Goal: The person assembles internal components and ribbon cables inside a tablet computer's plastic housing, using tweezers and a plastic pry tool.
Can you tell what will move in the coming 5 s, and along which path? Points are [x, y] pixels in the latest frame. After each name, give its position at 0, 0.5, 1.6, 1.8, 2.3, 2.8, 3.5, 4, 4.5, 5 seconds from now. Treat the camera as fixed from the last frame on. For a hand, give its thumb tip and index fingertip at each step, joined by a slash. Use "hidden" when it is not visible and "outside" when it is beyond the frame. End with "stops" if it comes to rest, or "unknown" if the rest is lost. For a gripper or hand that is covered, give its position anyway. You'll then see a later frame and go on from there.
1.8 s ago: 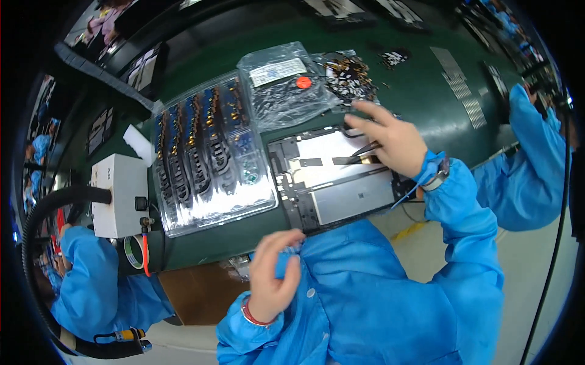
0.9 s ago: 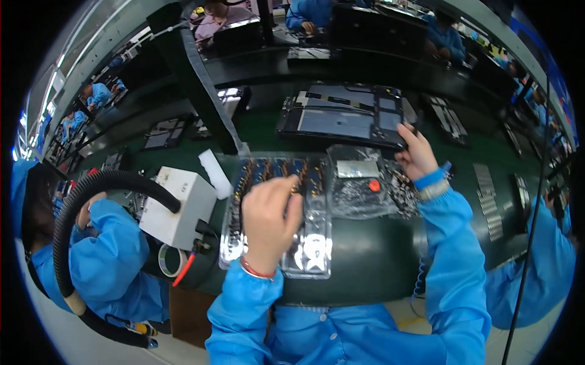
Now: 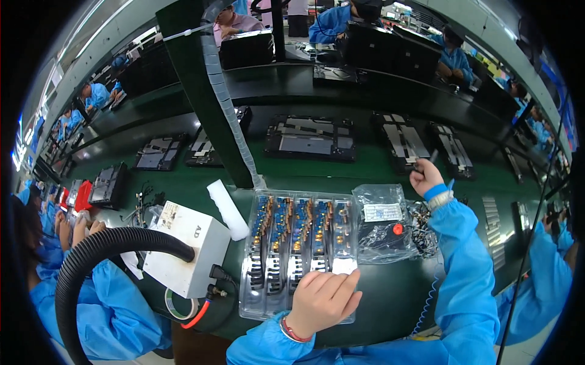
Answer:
tablet housing with silver panel: [402, 139] [396, 130] [425, 316] [411, 303] [404, 301] stops
black tweezers: [432, 158] [420, 145] hidden hidden [464, 315] [415, 249] [410, 250] [443, 265] [426, 351] [223, 358]
left hand: [353, 289]/[356, 271] [359, 292]/[360, 276] [378, 355]/[391, 337] [380, 352]/[394, 339] [369, 345]/[381, 337] [392, 284]/[386, 268] [383, 278]/[379, 260] [385, 276]/[390, 265] [366, 314]/[399, 286] [190, 360]/[184, 339]
right hand: [414, 155]/[414, 159] [404, 139]/[405, 147] [448, 329]/[443, 324] [424, 323]/[421, 321] [471, 303]/[449, 312] [399, 255]/[396, 243] [395, 254]/[393, 242] [421, 274]/[417, 263] [403, 356]/[402, 346] outside

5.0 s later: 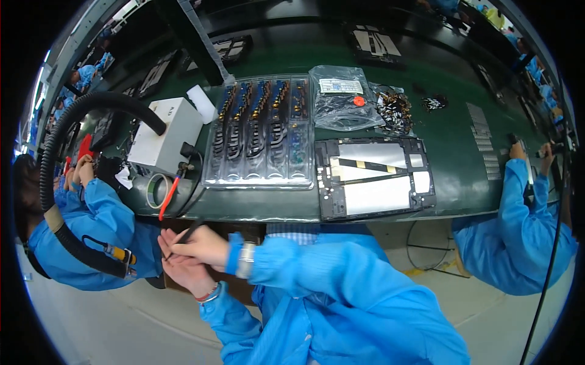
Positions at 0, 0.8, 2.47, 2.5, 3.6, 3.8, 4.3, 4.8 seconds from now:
black tweezers: [186, 237] [425, 145] [405, 146] [405, 146] [406, 145] [406, 146] [456, 165] [440, 196]
left hand: [162, 254]/[159, 232] [293, 194]/[296, 169] [365, 161]/[365, 119] [365, 160]/[366, 120] [356, 171]/[362, 136] [333, 214]/[339, 191] [325, 237]/[313, 209] [328, 211]/[320, 191]
right hand: [171, 248]/[173, 248] [399, 152]/[394, 143] [388, 148]/[385, 137] [388, 148]/[384, 136] [389, 149]/[385, 138] [388, 149]/[384, 138] [445, 163]/[441, 161] [433, 195]/[435, 184]

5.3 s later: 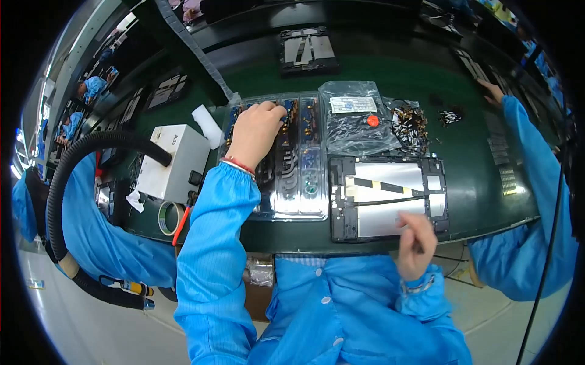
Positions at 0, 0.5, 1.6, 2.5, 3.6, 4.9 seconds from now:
black tweezers: [434, 234] [399, 256] [379, 199] [337, 283] [315, 283] [309, 300]
thin black ribbon cable: hidden hidden [350, 202] [320, 240] [300, 244] [285, 283]
left hand: [279, 123]/[281, 115] [283, 121]/[280, 115] [342, 244]/[349, 237] [309, 258]/[315, 254] [297, 263]/[298, 254] [256, 272]/[246, 255]
right hand: [406, 228]/[401, 214] [383, 238]/[378, 227] [345, 215]/[335, 209] [326, 273]/[321, 253] [308, 272]/[304, 256] [304, 297]/[295, 285]

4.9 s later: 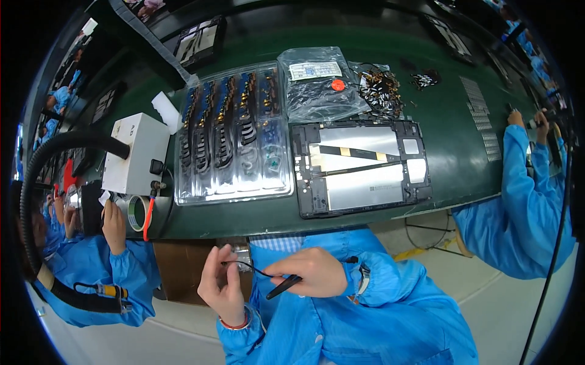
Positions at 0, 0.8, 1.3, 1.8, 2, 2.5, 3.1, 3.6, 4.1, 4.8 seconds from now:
black tweezers: [284, 286] [307, 293] [357, 276] [433, 240] [445, 178] [372, 156] [431, 134] [436, 139] [411, 142] [433, 137]
thin black ribbon cable: [256, 270] [266, 258] hidden hidden hidden [363, 124] [385, 134] [389, 126] [384, 136] hidden
left hand: [225, 262]/[212, 244] [260, 257]/[253, 253] [260, 215]/[259, 207] [266, 162]/[266, 154] [288, 159]/[287, 145] [348, 144]/[354, 101] [350, 141]/[370, 106] [342, 145]/[361, 128] [347, 145]/[357, 135] [376, 143]/[374, 144]
right hand: [279, 283]/[267, 271] [277, 270]/[272, 259] [315, 260]/[313, 248] [398, 218]/[399, 207] [424, 170]/[419, 153] [377, 144]/[368, 128] [418, 137]/[408, 117] [422, 140]/[422, 132] [416, 142]/[413, 123] [431, 137]/[425, 116]

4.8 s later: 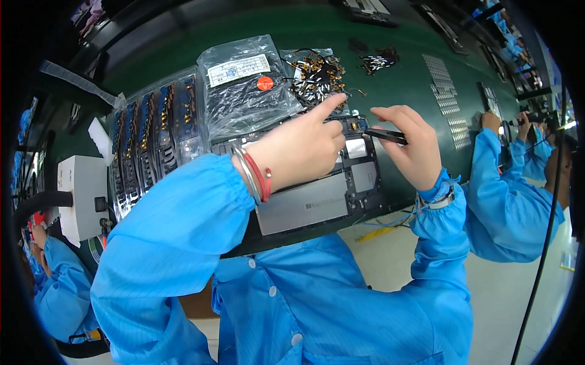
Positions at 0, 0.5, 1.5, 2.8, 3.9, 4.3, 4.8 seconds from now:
tablet housing with silver panel: [302, 182] [291, 178] [426, 268] [295, 178] [315, 153] [180, 8] [173, 35]
black tweezers: [386, 135] [319, 141] hidden [315, 144] hidden hidden hidden
left hand: [314, 149]/[313, 149] [283, 292]/[300, 270] [378, 277]/[407, 261] [323, 225]/[327, 202] [224, 249]/[208, 224] [181, 253]/[176, 246] [182, 261]/[179, 252]
right hand: [384, 134]/[376, 111] [335, 132]/[308, 119] [420, 183]/[430, 157] [332, 146]/[303, 124] [419, 172]/[411, 146] outside [209, 18]/[218, 23]

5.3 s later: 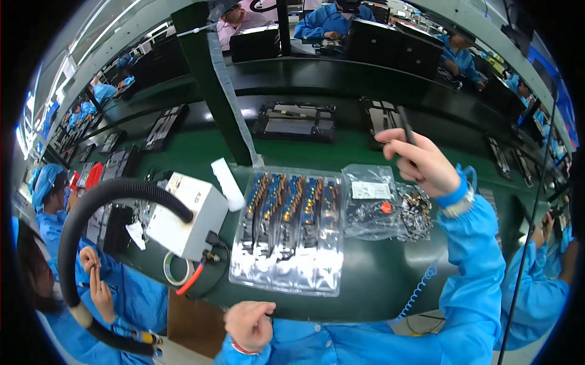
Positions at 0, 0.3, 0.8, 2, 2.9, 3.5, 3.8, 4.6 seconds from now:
tablet housing with silver panel: [382, 119] [382, 119] [382, 119] [402, 268] [388, 285] stops
black tweezers: [406, 128] [453, 231] [432, 244] hidden hidden [411, 234] [409, 235] [459, 268]
left hand: [259, 310]/[264, 305] outside [385, 136]/[384, 134] [354, 260]/[363, 258] [362, 316]/[354, 294] [388, 258]/[372, 239] [387, 260]/[371, 241] [381, 260]/[374, 241]
right hand: [394, 143]/[379, 136] [436, 243]/[424, 230] [419, 240]/[411, 239] [469, 253]/[458, 260] [464, 276]/[455, 276] [396, 237]/[397, 225] [396, 236]/[395, 225] [443, 271]/[441, 264]

